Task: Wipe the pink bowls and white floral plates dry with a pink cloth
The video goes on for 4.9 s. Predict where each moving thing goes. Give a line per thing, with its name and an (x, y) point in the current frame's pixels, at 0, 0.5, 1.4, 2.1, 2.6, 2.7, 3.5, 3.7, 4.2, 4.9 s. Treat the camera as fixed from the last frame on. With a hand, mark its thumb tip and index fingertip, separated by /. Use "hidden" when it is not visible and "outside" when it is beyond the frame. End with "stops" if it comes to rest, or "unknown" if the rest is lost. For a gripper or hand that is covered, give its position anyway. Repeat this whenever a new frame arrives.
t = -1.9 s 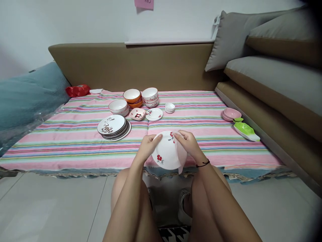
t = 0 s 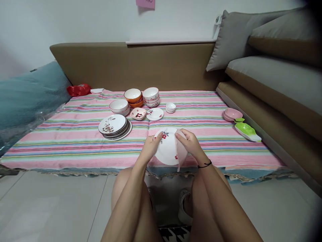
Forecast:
white plate with red flowers: (170, 146) (167, 142) (170, 145) (170, 147) (169, 146) (169, 145) (163, 140) (169, 158) (162, 139) (168, 152)
pink cloth: (181, 149) (179, 146) (180, 142) (179, 142) (177, 137) (177, 137) (175, 142) (181, 151) (175, 143) (181, 149)
left hand: (164, 133)/(163, 143) (160, 131)/(160, 140) (163, 133)/(159, 143) (164, 134)/(161, 145) (163, 133)/(159, 143) (163, 132)/(159, 143) (153, 128)/(154, 139) (167, 139)/(163, 150) (153, 128)/(155, 138) (164, 135)/(164, 144)
right hand: (176, 134)/(176, 137) (175, 133)/(176, 126) (176, 133)/(174, 126) (175, 134)/(174, 129) (174, 134)/(174, 135) (174, 134)/(178, 138) (172, 134)/(176, 139) (172, 136)/(179, 143) (171, 136)/(174, 138) (173, 135)/(178, 141)

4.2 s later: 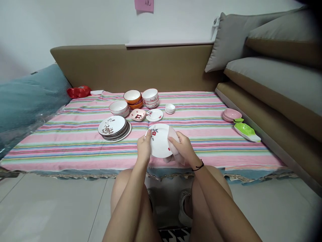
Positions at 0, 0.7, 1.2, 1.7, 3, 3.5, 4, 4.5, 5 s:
white plate with red flowers: (161, 141) (167, 153) (164, 143) (168, 153) (164, 159) (157, 136) (166, 155) (158, 136) (165, 142)
pink cloth: (175, 145) (180, 150) (178, 146) (179, 148) (177, 151) (172, 145) (178, 150) (173, 148) (178, 149)
left hand: (152, 130)/(154, 139) (163, 137)/(163, 145) (155, 130)/(156, 140) (163, 136)/(162, 146) (164, 140)/(160, 151) (145, 128)/(150, 133) (163, 137)/(162, 148) (141, 129)/(150, 134) (153, 129)/(158, 140)

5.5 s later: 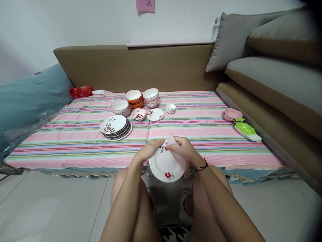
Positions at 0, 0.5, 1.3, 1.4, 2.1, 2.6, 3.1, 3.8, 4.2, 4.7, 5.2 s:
white plate with red flowers: (167, 161) (165, 146) (158, 134) (159, 134) (169, 144) (158, 135) (157, 135) (161, 140) (153, 135) (159, 139) (161, 141)
pink cloth: (179, 154) (177, 148) (170, 143) (171, 143) (177, 126) (175, 130) (175, 128) (163, 132) (163, 136) (162, 136) (167, 133)
left hand: (166, 138)/(164, 150) (155, 130)/(154, 143) (142, 128)/(150, 133) (142, 127)/(151, 133) (155, 128)/(158, 140) (139, 128)/(148, 133) (139, 128)/(147, 134) (148, 130)/(151, 142) (138, 126)/(144, 136) (146, 129)/(150, 141) (149, 129)/(152, 141)
right hand: (167, 146)/(172, 148) (169, 135)/(175, 140) (172, 130)/(171, 135) (174, 129)/(174, 137) (177, 128)/(170, 122) (172, 130)/(171, 123) (182, 128)/(173, 125) (157, 146)/(154, 142) (162, 147)/(163, 148) (159, 155)/(163, 157) (162, 149)/(166, 148)

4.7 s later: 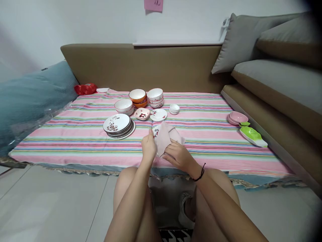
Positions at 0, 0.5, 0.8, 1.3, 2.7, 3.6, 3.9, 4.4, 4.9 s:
white plate with red flowers: (163, 140) (165, 142) (166, 142) (158, 136) (157, 137) (157, 136) (157, 136) (168, 143) (173, 150)
pink cloth: (167, 137) (172, 134) (169, 138) (166, 130) (164, 142) (170, 139) (164, 144) (172, 139) (174, 147)
left hand: (151, 129)/(154, 142) (154, 129)/(156, 142) (154, 130)/(156, 143) (143, 126)/(149, 134) (142, 128)/(148, 137) (142, 128)/(149, 138) (140, 129)/(149, 137) (156, 132)/(158, 145) (166, 135)/(163, 149)
right hand: (162, 156)/(167, 159) (166, 150)/(170, 149) (161, 159)/(164, 157) (169, 146)/(171, 148) (159, 161)/(160, 157) (166, 146)/(167, 150) (161, 157)/(162, 157) (160, 152)/(160, 146) (171, 135)/(174, 134)

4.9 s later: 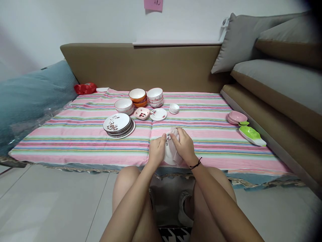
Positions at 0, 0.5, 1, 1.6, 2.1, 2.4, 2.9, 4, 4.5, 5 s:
white plate with red flowers: (173, 149) (161, 136) (170, 145) (170, 165) (168, 153) (165, 142) (156, 138) (161, 138) (166, 141) (169, 148)
pink cloth: (174, 146) (171, 147) (180, 151) (181, 163) (172, 144) (166, 133) (179, 142) (164, 132) (166, 145) (168, 152)
left hand: (165, 134)/(163, 147) (145, 127)/(153, 136) (160, 129)/(157, 143) (173, 142)/(164, 153) (163, 134)/(162, 146) (152, 127)/(156, 131) (145, 125)/(151, 125) (148, 127)/(151, 136) (154, 129)/(153, 140) unknown
right hand: (171, 134)/(173, 133) (174, 134)/(172, 139) (176, 133)/(177, 137) (161, 154)/(169, 151) (168, 142)/(175, 144) (180, 131)/(174, 137) (186, 133)/(183, 129) (176, 141)/(173, 141) (175, 137)/(173, 131) (177, 132)/(182, 141)

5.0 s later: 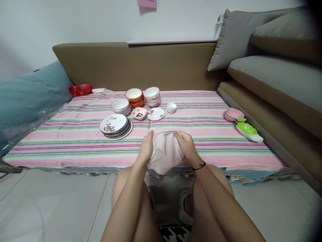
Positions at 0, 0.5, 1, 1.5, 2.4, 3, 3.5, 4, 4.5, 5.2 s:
white plate with red flowers: (167, 148) (166, 150) (163, 142) (166, 146) (153, 136) (168, 148) (163, 139) (167, 144) (169, 138) (176, 137)
pink cloth: (166, 152) (171, 149) (164, 137) (168, 135) (154, 129) (169, 144) (172, 142) (175, 146) (179, 141) (188, 135)
right hand: (174, 132)/(179, 141) (182, 127)/(182, 134) (173, 134)/(172, 129) (170, 136)/(170, 136) (172, 143)/(171, 144) (166, 139)/(169, 129) (173, 133)/(172, 131) (178, 130)/(174, 135) (184, 128)/(173, 129) (193, 128)/(180, 124)

